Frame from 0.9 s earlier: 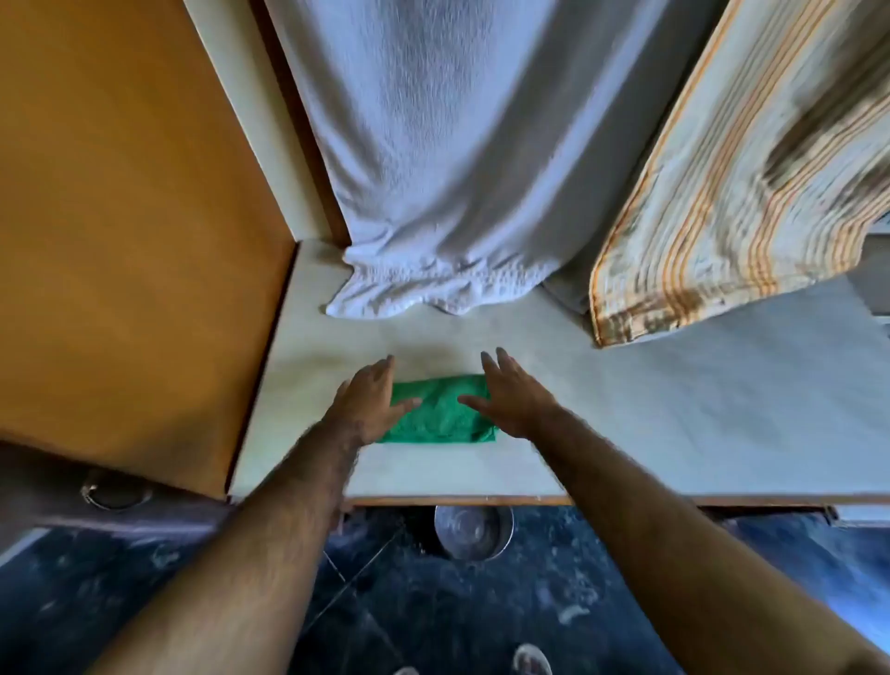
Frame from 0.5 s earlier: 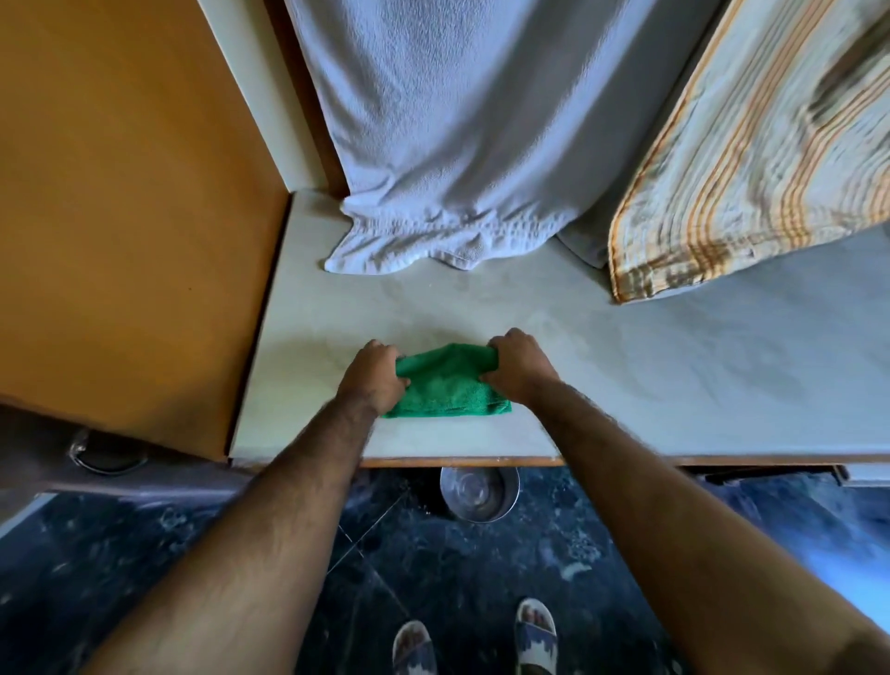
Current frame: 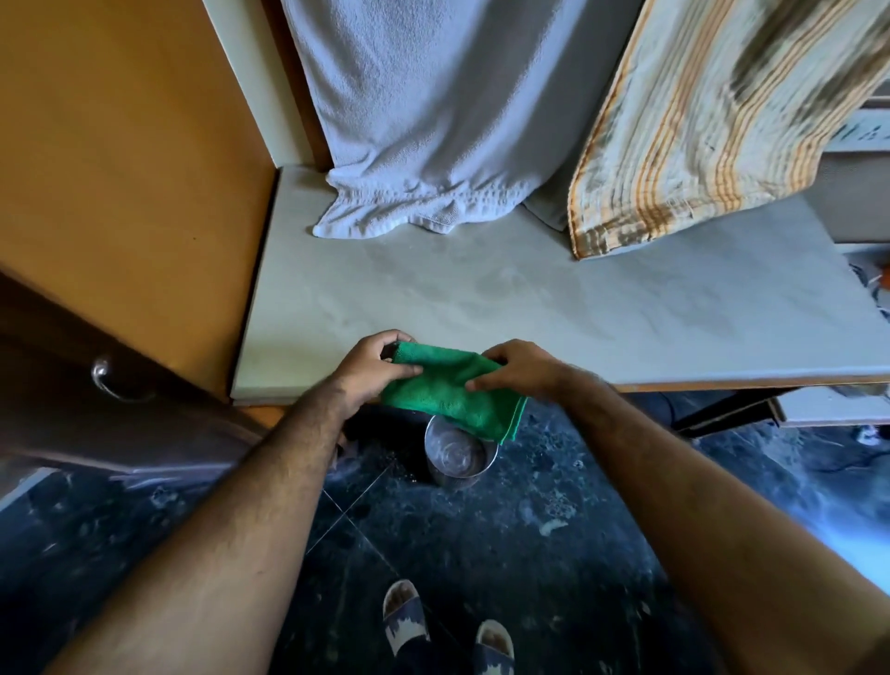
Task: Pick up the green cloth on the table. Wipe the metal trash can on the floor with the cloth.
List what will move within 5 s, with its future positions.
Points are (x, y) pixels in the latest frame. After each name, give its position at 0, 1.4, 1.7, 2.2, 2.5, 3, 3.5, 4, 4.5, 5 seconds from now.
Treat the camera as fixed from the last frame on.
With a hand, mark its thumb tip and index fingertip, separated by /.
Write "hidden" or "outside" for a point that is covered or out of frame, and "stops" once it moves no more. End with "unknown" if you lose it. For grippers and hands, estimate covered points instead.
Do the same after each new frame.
green cloth: (452, 390) (410, 474) (421, 466) (414, 472) (455, 447) (425, 466) (439, 471) (459, 451) (437, 458) (434, 468)
perforated metal trash can: (459, 452) (458, 457) (451, 461) (445, 474) (441, 472) (448, 475) (449, 471) (444, 473) (453, 476) (456, 475)
left hand: (420, 374)/(417, 354) (409, 458)/(410, 452) (425, 447)/(423, 437) (414, 453)/(405, 449) (466, 432)/(464, 423) (426, 444)/(422, 443) (441, 455)/(437, 447) (465, 434)/(461, 420) (439, 436)/(436, 434) (435, 450)/(429, 446)
right hand: (470, 385)/(473, 373) (429, 470)/(434, 461) (433, 458)/(435, 458) (455, 471)/(454, 460) (457, 471)/(453, 459) (467, 459)/(466, 452) (466, 468)/(464, 459) (462, 485)/(458, 473) (463, 466)/(461, 460) (468, 474)/(466, 463)

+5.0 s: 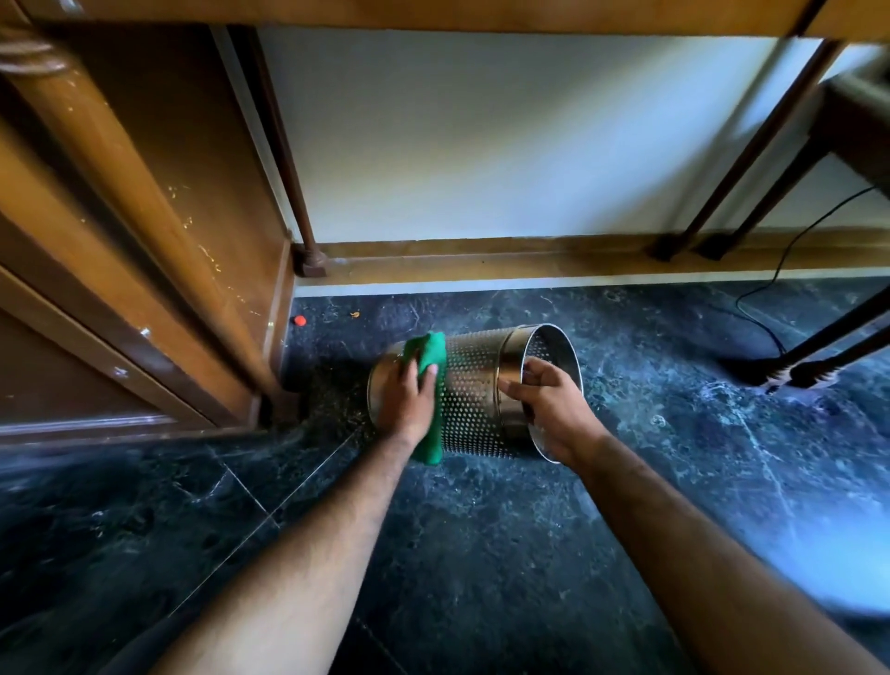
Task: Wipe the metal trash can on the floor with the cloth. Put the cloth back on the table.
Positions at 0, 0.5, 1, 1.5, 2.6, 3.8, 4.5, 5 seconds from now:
green cloth: (431, 394) (512, 345) (427, 378) (426, 381) (400, 383) (384, 354) (402, 107) hidden
perforated metal trash can: (476, 394) (463, 402) (465, 416) (457, 393) (449, 414) (479, 378) stops
left hand: (431, 366)/(420, 367) (518, 338)/(512, 327) (435, 338)/(428, 347) (426, 349)/(422, 350) (430, 336)/(425, 363) (356, 312)/(371, 325) outside/(346, 144) unknown
right hand: (501, 389)/(495, 372) (501, 406)/(492, 378) (471, 388)/(467, 380) (483, 418)/(477, 396) (452, 412)/(446, 395) (435, 401)/(446, 373) (554, 84)/(500, 30) unknown

